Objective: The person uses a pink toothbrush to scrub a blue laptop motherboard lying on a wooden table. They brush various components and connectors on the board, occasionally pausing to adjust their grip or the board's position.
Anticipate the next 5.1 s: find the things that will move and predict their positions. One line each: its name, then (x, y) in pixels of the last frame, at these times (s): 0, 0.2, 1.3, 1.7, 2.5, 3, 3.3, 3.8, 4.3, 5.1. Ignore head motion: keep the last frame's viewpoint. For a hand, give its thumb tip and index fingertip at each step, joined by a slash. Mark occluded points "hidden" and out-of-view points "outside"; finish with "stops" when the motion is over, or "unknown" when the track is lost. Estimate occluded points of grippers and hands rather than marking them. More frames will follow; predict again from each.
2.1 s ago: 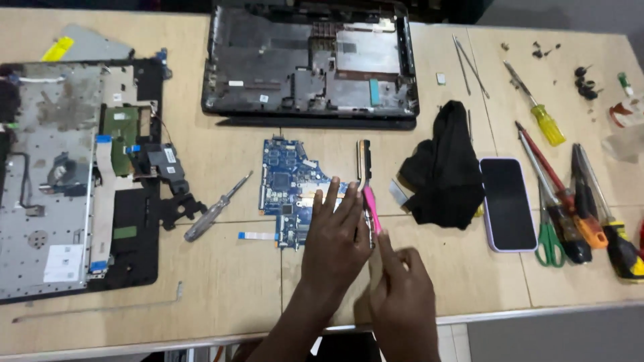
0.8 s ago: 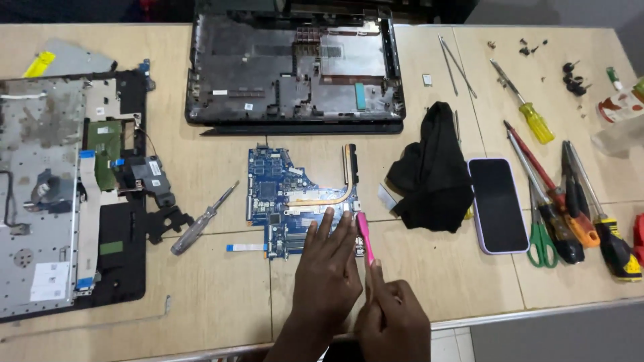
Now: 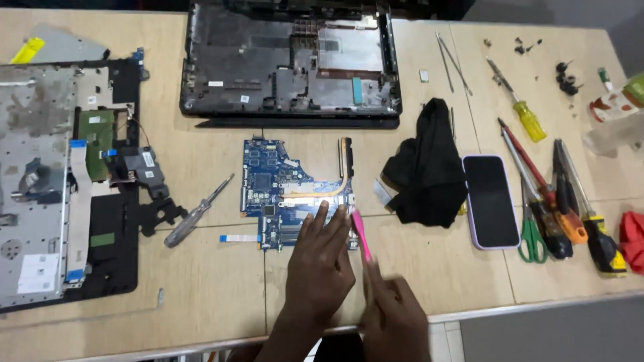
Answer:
pink toothbrush: (365, 250) (382, 262) (360, 276) (369, 265) (360, 277) (366, 286) (359, 282) (358, 279) (376, 280) (348, 252)
left hand: (342, 243)/(351, 215) (347, 241)/(346, 215) (339, 243)/(345, 221) (342, 243)/(349, 217) (336, 244)/(349, 220) (337, 255)/(350, 233) (339, 257)/(350, 241) (337, 259)/(350, 241) (333, 258)/(346, 240) (336, 244)/(333, 232)
right hand: (380, 300)/(370, 260) (397, 308)/(389, 275) (366, 341)/(370, 285) (372, 303)/(376, 276) (368, 322)/(361, 288) (372, 329)/(373, 298) (365, 324)/(362, 292) (360, 315)/(361, 285) (383, 325)/(382, 285) (360, 282)/(350, 261)

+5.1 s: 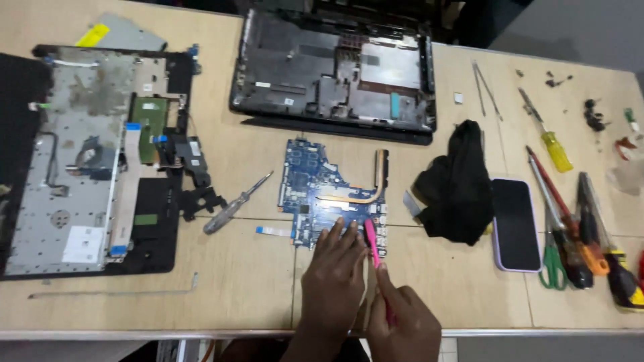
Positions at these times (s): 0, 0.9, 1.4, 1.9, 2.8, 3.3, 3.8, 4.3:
pink toothbrush: (376, 259) (381, 261) (381, 257) (389, 232) (386, 218) (382, 220) (382, 211) (401, 231)
left hand: (365, 250)/(364, 238) (365, 252)/(362, 236) (366, 251)/(365, 237) (365, 250)/(365, 238) (383, 240)/(364, 195) (381, 243)/(364, 197) (382, 243)/(365, 198) (387, 241)/(367, 193)
right hand: (385, 290)/(378, 268) (382, 296)/(385, 271) (382, 291)/(382, 265) (391, 262)/(395, 241) (393, 241)/(393, 223) (390, 246)/(388, 221) (392, 242)/(384, 216) (410, 259)/(409, 232)

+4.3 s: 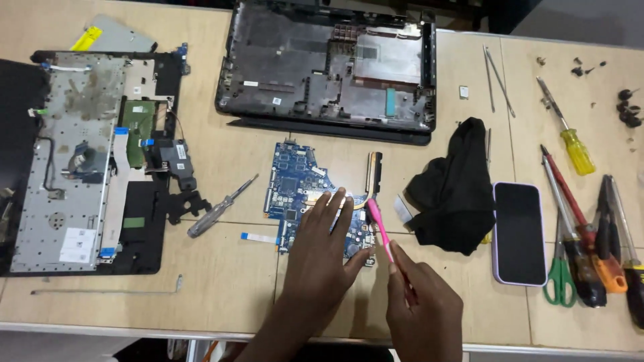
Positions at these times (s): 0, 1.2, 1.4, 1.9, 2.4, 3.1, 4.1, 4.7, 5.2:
pink toothbrush: (385, 240) (362, 225) (357, 224) (359, 228) (362, 229) (374, 219) (394, 214) (378, 214) (396, 212)
left hand: (371, 249)/(351, 199) (362, 250)/(345, 198) (361, 249)/(342, 197) (364, 248)/(344, 199) (367, 250)/(347, 200) (376, 253)/(323, 188) (376, 249)/(324, 189) (376, 249)/(325, 189) (377, 248)/(362, 204)
right hand: (393, 271)/(394, 241) (365, 253)/(368, 229) (361, 254)/(361, 230) (366, 259)/(361, 233) (372, 260)/(366, 233) (393, 241)/(386, 216) (419, 238)/(409, 212) (394, 236)/(391, 217) (411, 228)/(415, 212)

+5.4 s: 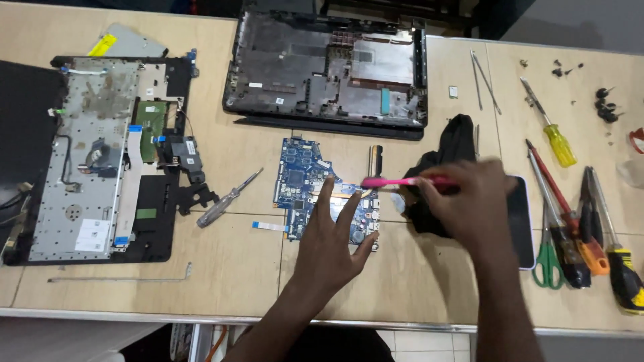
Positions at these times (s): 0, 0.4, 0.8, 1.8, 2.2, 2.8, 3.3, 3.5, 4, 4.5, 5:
pink toothbrush: (408, 182) (387, 161) (384, 159) (382, 164) (383, 171) (400, 163) (413, 157) (434, 159) (384, 175) (395, 181) (397, 177)
black cloth: (445, 153) (445, 153) (445, 153) (445, 153) (445, 153) (445, 153) (445, 153) (440, 184) (444, 147) (467, 124) (467, 124)
left hand: (375, 234)/(358, 193) (390, 242)/(359, 194) (390, 244)/(363, 198) (392, 240)/(364, 195) (390, 243)/(363, 196) (400, 245)/(373, 188) (392, 236)/(370, 189) (392, 237)/(369, 189) (383, 235)/(368, 192) stops
right hand: (418, 187)/(425, 178) (390, 153)/(391, 143) (390, 150)/(387, 140) (385, 162)/(382, 150) (389, 168)/(390, 160) (407, 160)/(406, 151) (418, 156)/(419, 145) (440, 160)/(441, 151) (396, 183)/(390, 170) (406, 181)/(398, 170) (401, 176)/(399, 168)

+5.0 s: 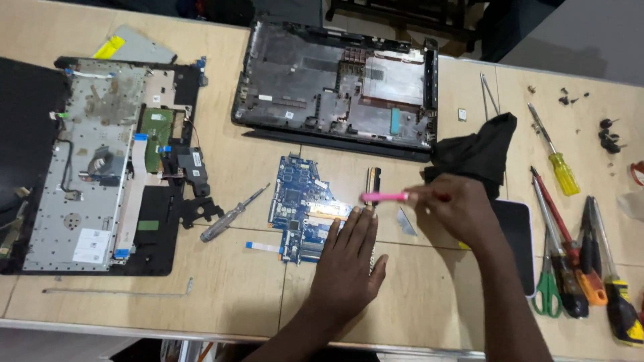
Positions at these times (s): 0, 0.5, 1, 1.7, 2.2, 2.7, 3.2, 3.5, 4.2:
pink toothbrush: (404, 197) (400, 185) (404, 196) (402, 183) (409, 163) (424, 154) (429, 201) (436, 209) (436, 209)
left hand: (387, 257)/(376, 216) (385, 257)/(377, 217) (386, 257)/(377, 215) (387, 252)/(378, 212) (386, 254)/(377, 212) (386, 255)/(376, 213) (379, 250)/(371, 218) (387, 238)/(393, 214) (390, 212)/(390, 208)
right hand: (408, 198)/(407, 188) (413, 182)/(406, 172) (417, 200)/(411, 185) (418, 179)/(411, 174) (420, 162)/(415, 155) (435, 157)/(431, 151) (420, 225)/(419, 216) (404, 226)/(405, 225) (398, 229)/(405, 222)

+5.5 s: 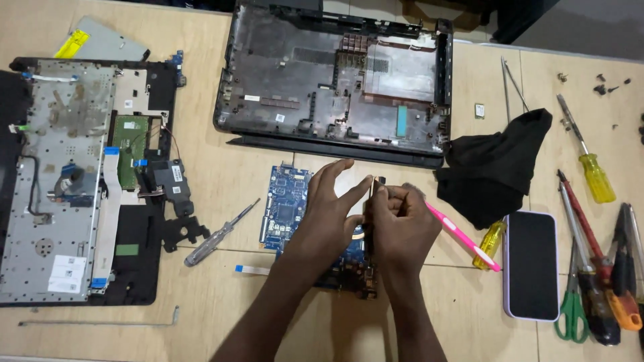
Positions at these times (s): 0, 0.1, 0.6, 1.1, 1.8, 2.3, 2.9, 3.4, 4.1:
small metal blade: (370, 197) (371, 196) (374, 194) (371, 207) (372, 218) (372, 217) (373, 232) (372, 222) (371, 190)
left hand: (363, 217)/(371, 181) (364, 218)/(371, 181) (360, 217)/(373, 183) (364, 214)/(373, 205) (362, 216)/(371, 215) (363, 216)/(375, 208) (357, 218)/(370, 220) (362, 217)/(377, 209) (364, 198)/(370, 181)
right hand: (383, 192)/(382, 192) (379, 191)/(379, 193) (379, 200)/(380, 202) (382, 203)/(379, 208) (379, 222)/(379, 231) (381, 216)/(379, 224) (381, 239)/(380, 246) (378, 228)/(378, 240) (379, 189)/(377, 193)

